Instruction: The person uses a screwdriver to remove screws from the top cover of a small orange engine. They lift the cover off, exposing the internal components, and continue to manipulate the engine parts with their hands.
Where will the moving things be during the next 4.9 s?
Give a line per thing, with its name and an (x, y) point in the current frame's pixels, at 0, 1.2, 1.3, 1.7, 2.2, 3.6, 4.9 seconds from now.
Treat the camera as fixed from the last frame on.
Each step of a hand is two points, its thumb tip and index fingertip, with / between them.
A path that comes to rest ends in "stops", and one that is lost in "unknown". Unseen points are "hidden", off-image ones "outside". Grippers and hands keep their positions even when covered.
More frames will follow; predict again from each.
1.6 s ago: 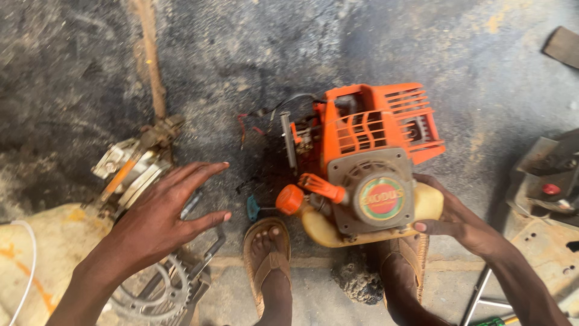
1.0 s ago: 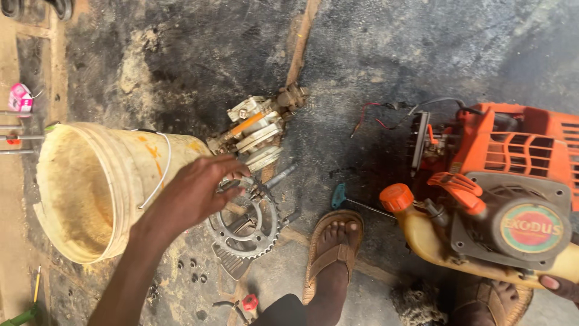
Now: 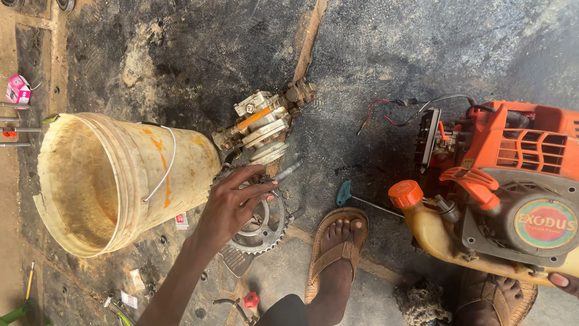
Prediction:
small orange engine with yellow fuel tank: (516, 195) (524, 192) (527, 195) (514, 195) (500, 190) (511, 197) (515, 209)
bunch of small metal screws: hidden (342, 209) (387, 221) hidden hidden (508, 151) hidden
left hand: (265, 196)/(274, 186) (337, 216)/(349, 224) (381, 228)/(388, 239) (472, 246)/(457, 247) (507, 246)/(469, 250) (518, 165)/(538, 160) (507, 199)/(511, 186)
right hand: (529, 262)/(535, 241) (567, 282)/(553, 240) (566, 284)/(556, 238) (563, 287)/(555, 233) (559, 282)/(553, 228) (562, 283)/(557, 231) (565, 294)/(557, 240)

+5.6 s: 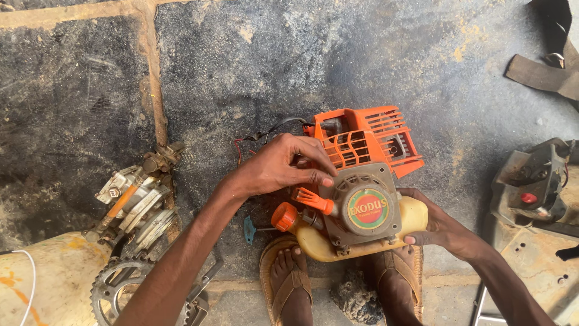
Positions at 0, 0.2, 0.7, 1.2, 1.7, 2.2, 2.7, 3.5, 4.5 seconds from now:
small orange engine with yellow fuel tank: (358, 184) (358, 184) (353, 173) (352, 173) (348, 179) stops
small dark screw: hidden hidden hidden (292, 125) (415, 245) (417, 229) (393, 222) hidden hidden
bunch of small metal screws: hidden hidden (306, 142) (292, 131) hidden hidden hidden hidden hidden
left hand: (329, 187)/(334, 175) (326, 160)/(334, 160) (308, 151)/(329, 138) (297, 130)/(313, 113) (410, 245)/(461, 208) (357, 232)/(396, 213) (371, 235)/(371, 173) (370, 235)/(371, 172) (373, 162)/(403, 149)
right hand: (407, 241)/(397, 194) (407, 240)/(399, 189) (409, 238)/(404, 188) (412, 241)/(406, 187) (431, 263)/(435, 239) (428, 238)/(429, 224) (407, 235)/(404, 217) (409, 243)/(389, 220) (383, 207)/(388, 181)

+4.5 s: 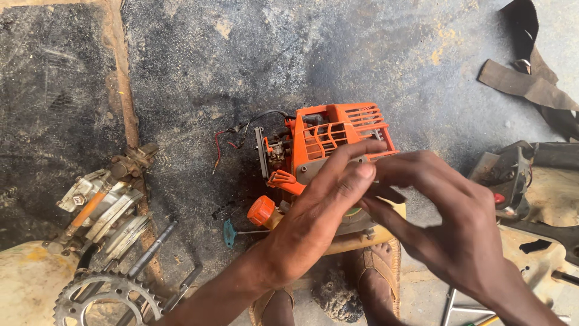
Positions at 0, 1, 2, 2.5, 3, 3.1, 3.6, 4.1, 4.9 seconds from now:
teal T-handle screwdriver: (234, 234) (234, 234) (234, 234) (234, 234) (234, 234) (234, 234) (234, 234) (233, 235) (428, 274)
small dark screw: (369, 174) (370, 145) (360, 164) hidden hidden hidden hidden hidden (362, 173)
left hand: (361, 164)/(387, 150) (351, 158)/(362, 144) (337, 159)/(338, 146) (351, 234)/(346, 177) (348, 226)/(348, 172) (350, 227)/(348, 171) (232, 221)/(217, 207) (226, 229)/(222, 220) (399, 287)/(413, 249)
right hand: (369, 208)/(373, 182) (381, 165)/(382, 153) (377, 173)/(368, 160) (385, 167)/(352, 161) (352, 159)/(368, 164) (352, 159)/(374, 164) (370, 176)/(360, 162) (365, 146)/(371, 153) (459, 270)/(459, 244)

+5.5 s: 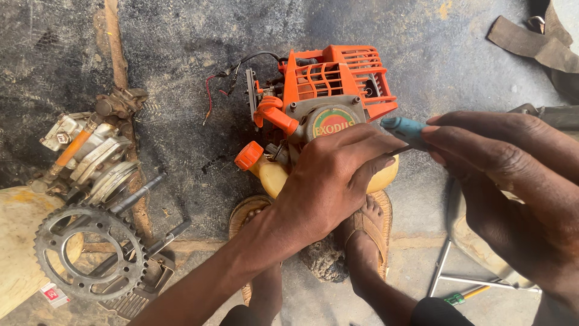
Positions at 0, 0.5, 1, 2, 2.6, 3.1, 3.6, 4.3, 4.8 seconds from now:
teal T-handle screwdriver: (405, 132) (423, 155) (418, 157) (378, 161) (387, 146) hidden hidden (372, 166) (384, 150)
left hand: (390, 163)/(402, 144) (396, 167)/(399, 152) (372, 164)/(395, 156) (312, 164)/(307, 153) (331, 120)/(334, 107) (343, 116)/(341, 105) (354, 143)/(352, 132) (361, 146)/(366, 137) (364, 151)/(369, 144)
right hand: (441, 167)/(435, 131) (450, 177)/(418, 136) (481, 159)/(451, 111) (410, 205)/(386, 176) (371, 142)/(363, 114) (365, 117)/(366, 113) (365, 142)/(340, 132) (377, 154)/(390, 136) (389, 156)/(397, 127)

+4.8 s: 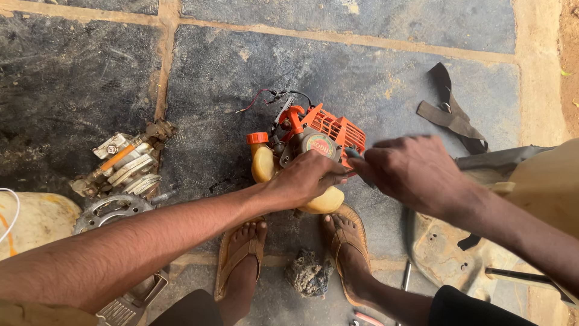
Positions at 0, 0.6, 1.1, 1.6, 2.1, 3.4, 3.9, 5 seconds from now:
teal T-handle screwdriver: (358, 166) (363, 165) (354, 162) (362, 164) (368, 168) (320, 157) (322, 170) (332, 165)
left hand: (343, 183)/(345, 180) (342, 179)/(346, 178) (342, 180)/(344, 179) (342, 179)/(345, 176) (342, 180)/(344, 178) (316, 181)/(318, 171) (297, 200)/(306, 172) (287, 190)/(334, 145)
right hand: (361, 177)/(363, 162) (394, 166)/(348, 148) (409, 177)/(355, 162) (383, 175)/(360, 155) (378, 182)/(375, 149) (349, 172)/(324, 157) (335, 174)/(341, 161) (382, 164)/(320, 169)

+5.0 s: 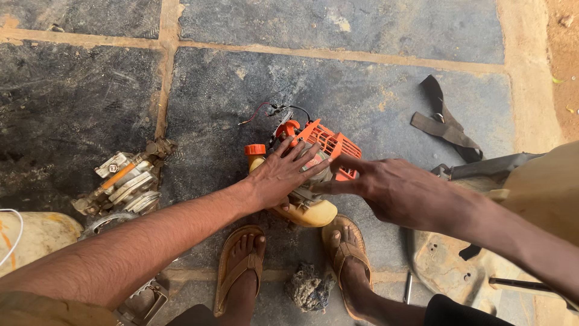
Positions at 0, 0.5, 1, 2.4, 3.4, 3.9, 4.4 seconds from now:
teal T-handle screwdriver: (324, 181) (341, 180) (349, 182) (344, 176) (346, 168) (362, 170) (352, 161)
left hand: (285, 205)/(328, 160) (287, 209)/(331, 159) (287, 208)/(330, 160) (291, 212)/(327, 155) (307, 221)/(326, 151) (304, 219)/(326, 150) (309, 219)/(324, 150)
right hand: (372, 178)/(313, 185) (338, 186)/(330, 175) (341, 181)/(318, 172) (356, 193)/(329, 169) (341, 178)/(329, 161) (342, 157)/(338, 148) (348, 178)/(335, 156)

